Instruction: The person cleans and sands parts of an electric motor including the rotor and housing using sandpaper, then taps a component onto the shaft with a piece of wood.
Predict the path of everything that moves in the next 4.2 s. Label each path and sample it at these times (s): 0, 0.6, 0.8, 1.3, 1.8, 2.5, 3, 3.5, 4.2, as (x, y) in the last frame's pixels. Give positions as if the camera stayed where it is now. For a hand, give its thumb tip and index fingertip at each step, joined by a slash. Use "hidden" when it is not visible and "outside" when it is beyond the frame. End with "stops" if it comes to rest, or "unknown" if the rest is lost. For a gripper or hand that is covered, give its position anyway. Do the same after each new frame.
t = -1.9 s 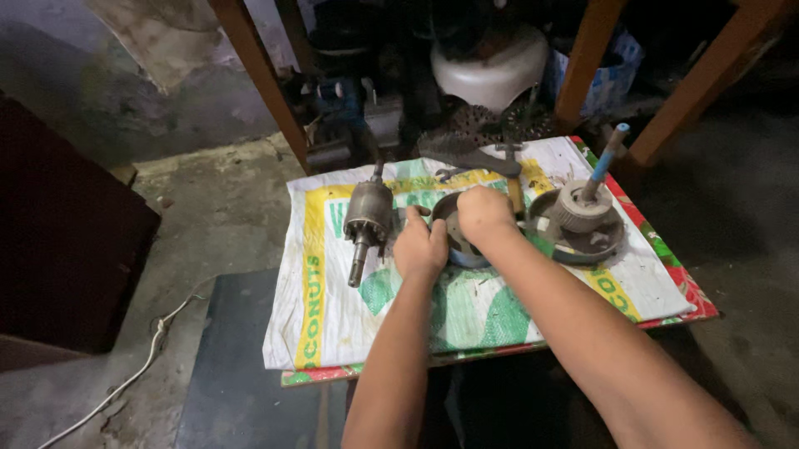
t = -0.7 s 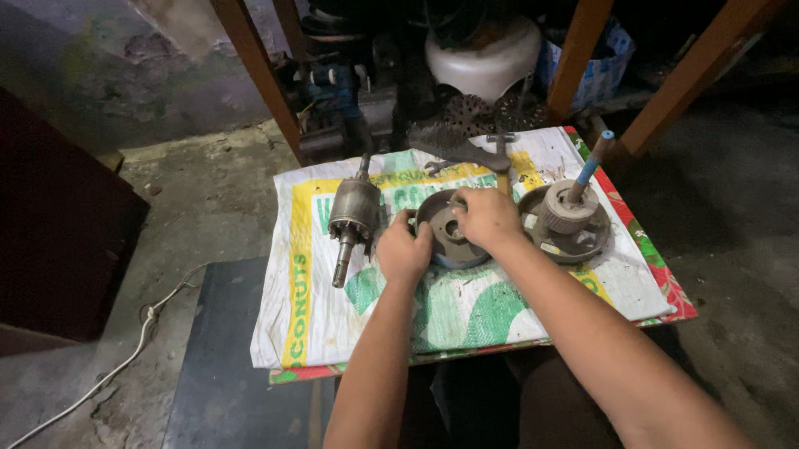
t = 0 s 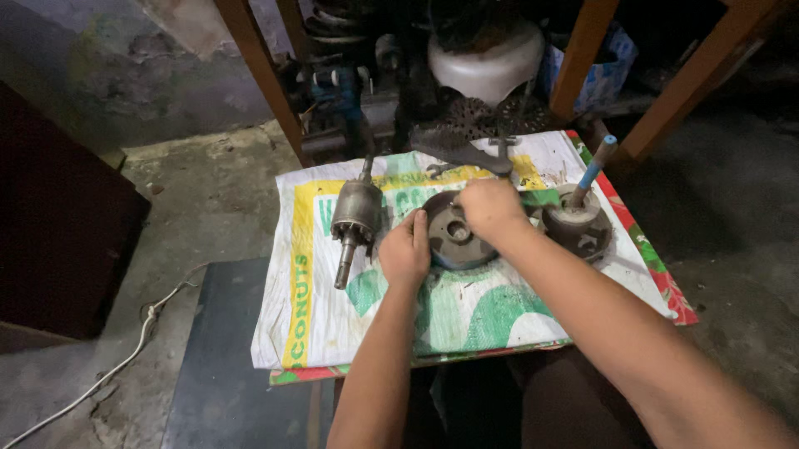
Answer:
brown sandpaper piece: hidden hidden hidden hidden hidden (470, 211) (476, 214) (463, 215) (447, 226)
left hand: (421, 212)/(418, 210) (421, 214)/(423, 212) (423, 214)/(423, 211) (424, 216)/(426, 215) (425, 216)/(425, 214) (421, 217)/(416, 223) (454, 227)/(439, 220) (454, 237)/(442, 234) (431, 223)/(422, 224)
right hand: (459, 218)/(451, 213) (461, 219)/(458, 218) (456, 223)/(446, 221) (445, 229)/(441, 224) (455, 220)/(457, 214) (478, 228)/(470, 198) (481, 193)/(485, 170) (470, 214)/(471, 176) (447, 241)/(450, 196)

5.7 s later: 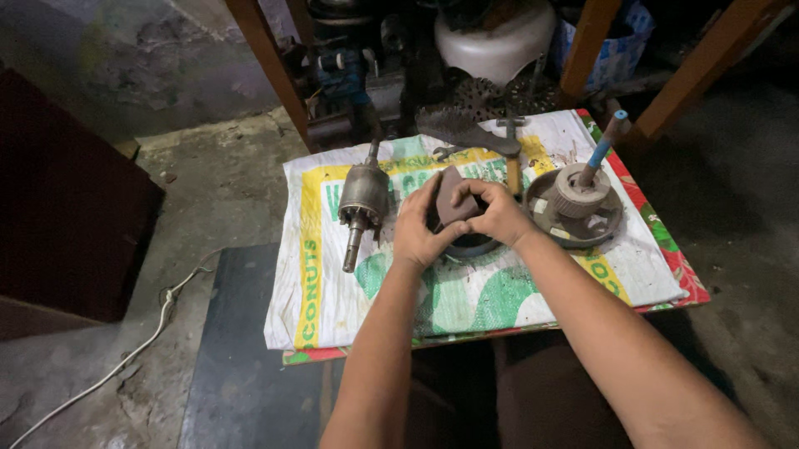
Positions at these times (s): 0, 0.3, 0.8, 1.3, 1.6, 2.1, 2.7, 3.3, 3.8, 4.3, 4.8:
brown sandpaper piece: (454, 197) (457, 202) (457, 213) (456, 214) (452, 209) (440, 204) (445, 202) (449, 211) (449, 208) (468, 176) hidden
left hand: (468, 230)/(436, 177) (469, 231)/(437, 174) (470, 242)/(446, 177) (474, 245)/(450, 187) (465, 229)/(449, 193) (449, 212)/(444, 198) (434, 203)/(435, 199) (431, 205)/(430, 199) (440, 207)/(432, 195) (467, 239)/(421, 180) (475, 258)/(424, 170)
right hand: (457, 228)/(457, 207) (452, 229)/(458, 210) (462, 230)/(460, 212) (462, 233)/(458, 213) (454, 226)/(451, 197) (451, 213)/(447, 189) (451, 204)/(449, 195) (444, 205)/(449, 196) (447, 194)/(456, 192) (468, 193)/(464, 172) (462, 219)/(455, 210)

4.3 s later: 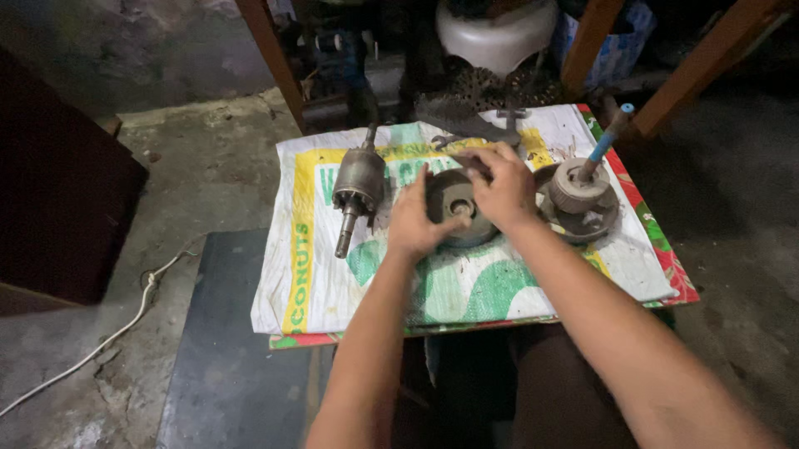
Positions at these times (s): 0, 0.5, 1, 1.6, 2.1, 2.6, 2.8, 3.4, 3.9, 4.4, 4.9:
blue metal motor end cap: (461, 208) (458, 207) (460, 204) (462, 200) (465, 207) (465, 201) (470, 198) (428, 157) (422, 134) (403, 151) (395, 147)
brown sandpaper piece: (469, 162) hidden hidden hidden hidden (461, 193) (519, 135) (518, 146) stops
left hand: (466, 226)/(422, 165) (474, 245)/(425, 154) (472, 244)/(420, 158) (472, 242)/(421, 159) (471, 242)/(429, 167) (471, 237)/(437, 175) (477, 244)/(457, 216) (412, 167)/(419, 173) (431, 134)/(405, 141) (387, 156)/(376, 143) (458, 216)/(461, 169)
right hand: (469, 180)/(465, 158) (461, 206)/(455, 197) (455, 215)/(440, 207) (459, 202)/(453, 198) (464, 191)/(453, 185) (478, 193)/(467, 179) (520, 135)/(518, 122) (519, 142)/(510, 135) (522, 144)/(514, 135) (518, 144)/(512, 135) (515, 146)/(513, 132)

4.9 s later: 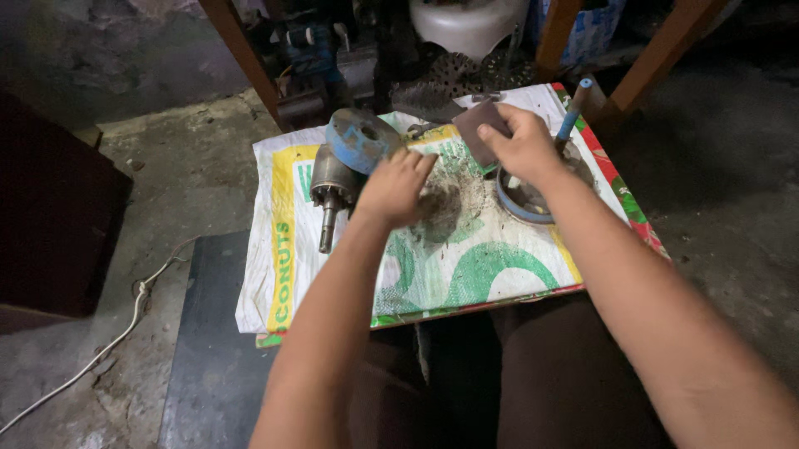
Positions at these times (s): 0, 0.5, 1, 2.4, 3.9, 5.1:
brown sandpaper piece: (481, 132) (434, 177) (426, 187) hidden hidden hidden
ribbed rotor with blue shaft: (558, 153) (558, 153) (548, 164) (443, 163) (447, 167) (433, 120)
blue motor end cap with vent slots: (539, 190) (539, 190) (539, 190) (435, 184) (445, 190) (437, 156)
hammer with wooden handle: (477, 132) (477, 132) (477, 132) (477, 132) (535, 135) (549, 149)
left hand: (430, 205)/(430, 158) (431, 208)/(417, 156) (427, 201)/(417, 183) (442, 222)/(408, 171) (474, 177)/(445, 131) (456, 131)/(439, 96)
right hand: (479, 130)/(477, 117) (427, 191)/(441, 147) (553, 110)/(569, 95) (415, 112)/(428, 123) (529, 172)/(543, 174) (582, 197)/(589, 174)

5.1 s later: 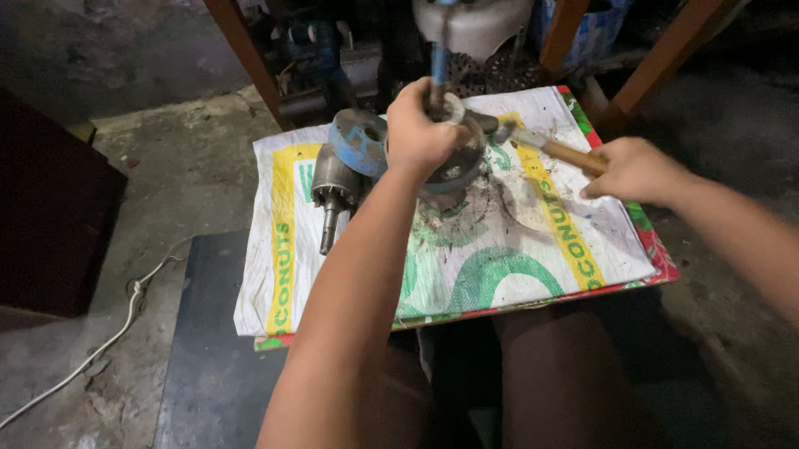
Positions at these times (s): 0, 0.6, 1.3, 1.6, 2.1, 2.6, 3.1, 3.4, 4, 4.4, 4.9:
ribbed rotor with blue shaft: (438, 120) (427, 128) (444, 89) (429, 109) (402, 112) (432, 156) (437, 171) (437, 176) (439, 186) (439, 184) (431, 187)
blue motor end cap with vent slots: (442, 157) (437, 165) (427, 185) (427, 185) (475, 151) (548, 131) (539, 142) (522, 154) (523, 154) (526, 152) (574, 125)
hammer with wooden handle: (556, 150) (661, 49) (615, 102) (550, 154) (568, 176) stops
left hand: (461, 131)/(444, 94) (452, 145)/(437, 106) (472, 103)/(455, 64) (453, 108)/(434, 89) (409, 89)/(408, 86) (464, 140)/(425, 149) (467, 169)/(435, 167) (467, 181)/(420, 160) (460, 196)/(433, 169) (463, 205)/(433, 172) (449, 202)/(425, 177)
right hand: (589, 199)/(597, 176) (620, 110)/(647, 98) (607, 159)/(621, 154) (542, 187)/(549, 152) (513, 178)/(496, 176) (582, 170)/(566, 159) (569, 184)/(554, 165) (545, 195)/(539, 174) (540, 195)/(547, 163) (542, 197)/(555, 154) (564, 161)/(599, 135)

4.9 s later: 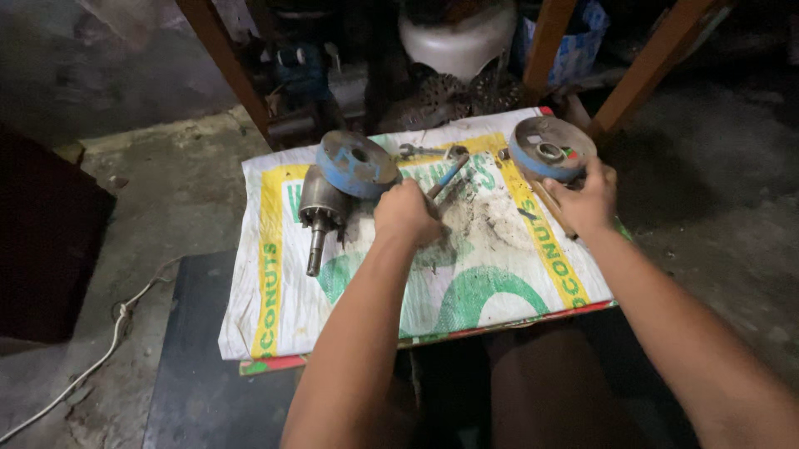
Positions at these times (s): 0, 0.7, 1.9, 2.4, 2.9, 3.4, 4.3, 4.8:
blue motor end cap with vent slots: (552, 150) (500, 139) stops
left hand: (436, 223)/(413, 198) (437, 231)/(408, 195) (437, 236)/(407, 203) (434, 230)/(408, 195) (426, 234)/(408, 192) (413, 245)/(386, 189) (425, 250)/(394, 184) (425, 252)/(389, 186)
right hand: (546, 183)/(578, 158) (549, 186)/(565, 135) (492, 218)/(485, 202) (460, 207)/(462, 172) (450, 218)/(451, 200) (455, 214)/(434, 193) (452, 215)/(444, 195) (448, 209)/(443, 195)

